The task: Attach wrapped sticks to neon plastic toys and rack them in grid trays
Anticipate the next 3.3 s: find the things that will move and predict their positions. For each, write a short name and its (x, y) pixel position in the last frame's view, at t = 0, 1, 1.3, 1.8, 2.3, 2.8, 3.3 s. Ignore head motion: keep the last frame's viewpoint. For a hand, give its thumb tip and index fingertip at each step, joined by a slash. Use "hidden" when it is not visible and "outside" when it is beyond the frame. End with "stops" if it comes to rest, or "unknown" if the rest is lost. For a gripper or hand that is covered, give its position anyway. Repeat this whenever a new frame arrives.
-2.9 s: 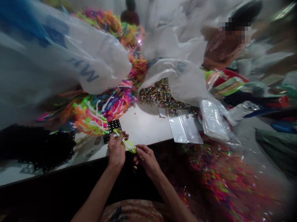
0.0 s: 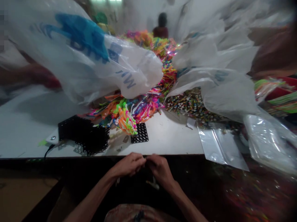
neon green and white plastic toy: (130, 170) (130, 182) (125, 177) (133, 176) (144, 177) (145, 179) (145, 186)
orange wrapped stick: (156, 174) (156, 174) (156, 174) (158, 176) (166, 177) (167, 178) hidden
left hand: (144, 157)/(141, 164) (141, 164)/(144, 165) (137, 161)/(138, 162) (145, 161)/(145, 164) (158, 169)/(159, 172) (159, 170)/(159, 176) (159, 179)/(155, 187)

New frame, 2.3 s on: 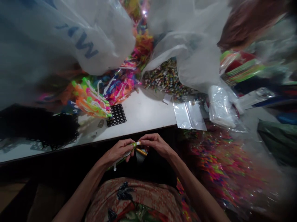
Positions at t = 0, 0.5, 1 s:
neon green and white plastic toy: (123, 157) (123, 158) (123, 164)
left hand: (136, 146)/(137, 149) (136, 147)/(137, 152) (136, 155)/(134, 162)
right hand: (141, 142)/(138, 143) (141, 146)/(138, 145) (137, 156)/(134, 156)

